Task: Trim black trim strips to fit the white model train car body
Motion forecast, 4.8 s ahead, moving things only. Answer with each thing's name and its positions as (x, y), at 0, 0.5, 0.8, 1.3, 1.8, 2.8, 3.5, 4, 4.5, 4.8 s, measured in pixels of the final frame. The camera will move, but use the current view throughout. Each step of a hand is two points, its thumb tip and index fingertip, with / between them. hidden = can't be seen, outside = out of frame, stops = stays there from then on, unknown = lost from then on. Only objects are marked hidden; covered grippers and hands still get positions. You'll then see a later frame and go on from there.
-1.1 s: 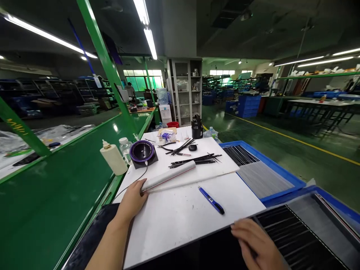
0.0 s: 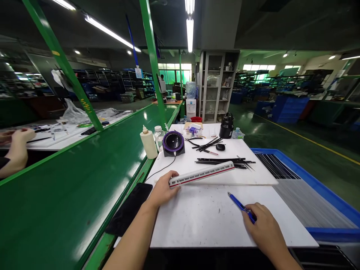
blue utility knife: (241, 207) (255, 199) (254, 197) (254, 196) (253, 194) (256, 197) (257, 197) (265, 197) (253, 202) (248, 211)
black trim strip: hidden hidden hidden hidden hidden (215, 179) (210, 186) (197, 204) (209, 223) (211, 241)
black trim strip: hidden hidden hidden hidden hidden (217, 179) (212, 185) (205, 188) stops
left hand: (178, 187)/(179, 179) (181, 185)/(180, 175) (184, 173)/(184, 166) (212, 162)/(209, 163) (217, 163)/(213, 161) (199, 179)/(200, 180) (200, 187)/(201, 186) (186, 215)/(183, 210) (187, 236)/(184, 230) outside/(191, 244)
right hand: (245, 212)/(245, 213) (261, 201)/(258, 201) (259, 200)/(256, 199) (260, 200)/(257, 198) (260, 199)/(257, 198) (261, 200)/(258, 199) (262, 201)/(260, 200) (263, 200)/(261, 200) (246, 208)/(240, 208) (238, 216)/(239, 226)

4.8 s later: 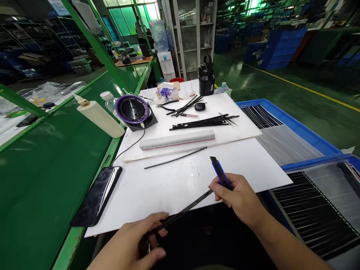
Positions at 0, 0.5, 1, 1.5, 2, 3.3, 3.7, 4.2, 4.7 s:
blue utility knife: (221, 175) (201, 191) (216, 215) (205, 219) (215, 229) (210, 207) (234, 196) (222, 216) (205, 200)
black trim strip: (181, 213) (194, 211) (161, 238) (159, 262) (156, 237) hidden (186, 237) (169, 237) (150, 238)
left hand: (160, 246)/(164, 217) (196, 206)/(204, 221) (168, 218)/(172, 232) (172, 217)/(174, 235) (159, 222)/(171, 218) (186, 239)/(186, 223) (198, 234)/(188, 196) (178, 252)/(182, 244) (152, 222)/(170, 221)
right hand: (210, 183)/(211, 191) (195, 201)/(200, 210) (224, 223)/(216, 227) (210, 227)/(200, 219) (216, 238)/(210, 201) (206, 218)/(202, 188) (225, 204)/(229, 180) (216, 227)/(205, 207) (200, 216)/(201, 182)

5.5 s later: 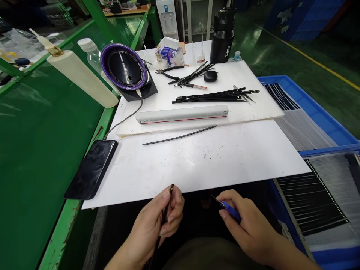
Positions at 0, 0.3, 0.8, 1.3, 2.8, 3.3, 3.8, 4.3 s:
blue utility knife: (229, 209) (221, 200) (203, 201) (201, 201) (217, 193) (214, 200) (214, 221) (227, 204)
black trim strip: (161, 225) (165, 233) (169, 232) (169, 229) (170, 230) (171, 232) (173, 242) (167, 245)
left hand: (170, 189)/(178, 206) (178, 193)/(180, 215) (182, 193)/(180, 212) (183, 193)/(179, 215) (184, 194)/(182, 213) (183, 198)/(174, 221) (180, 197)/(170, 221) (179, 196)/(174, 218)
right hand: (220, 211)/(223, 217) (219, 207)/(208, 191) (210, 211)/(189, 190) (212, 210)/(188, 190) (226, 204)/(206, 183) (223, 209)/(202, 187) (213, 234)/(201, 200) (221, 214)/(212, 189)

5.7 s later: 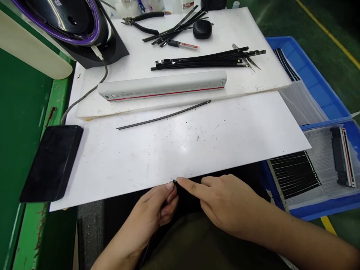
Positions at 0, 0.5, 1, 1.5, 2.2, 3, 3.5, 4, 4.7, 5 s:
blue utility knife: (193, 189) (196, 188) (195, 189) (194, 189) (195, 189) (195, 191) (203, 187) (193, 191) stops
black trim strip: (157, 227) (156, 229) (156, 229) (155, 234) (154, 233) (155, 234) (152, 233) (150, 235) stops
left hand: (174, 182)/(168, 205) (174, 182)/(168, 204) (175, 182)/(168, 203) (175, 183)/(169, 203) (174, 184)/(167, 204) (175, 183)/(169, 202) (167, 185)/(170, 206) (169, 184)/(166, 205) stops
right hand: (204, 196)/(178, 179) (205, 196)/(180, 177) (205, 195)/(179, 179) (203, 195)/(179, 177) (204, 197)/(180, 178) (203, 198)/(179, 180) (212, 196)/(189, 174) (201, 198)/(177, 180) stops

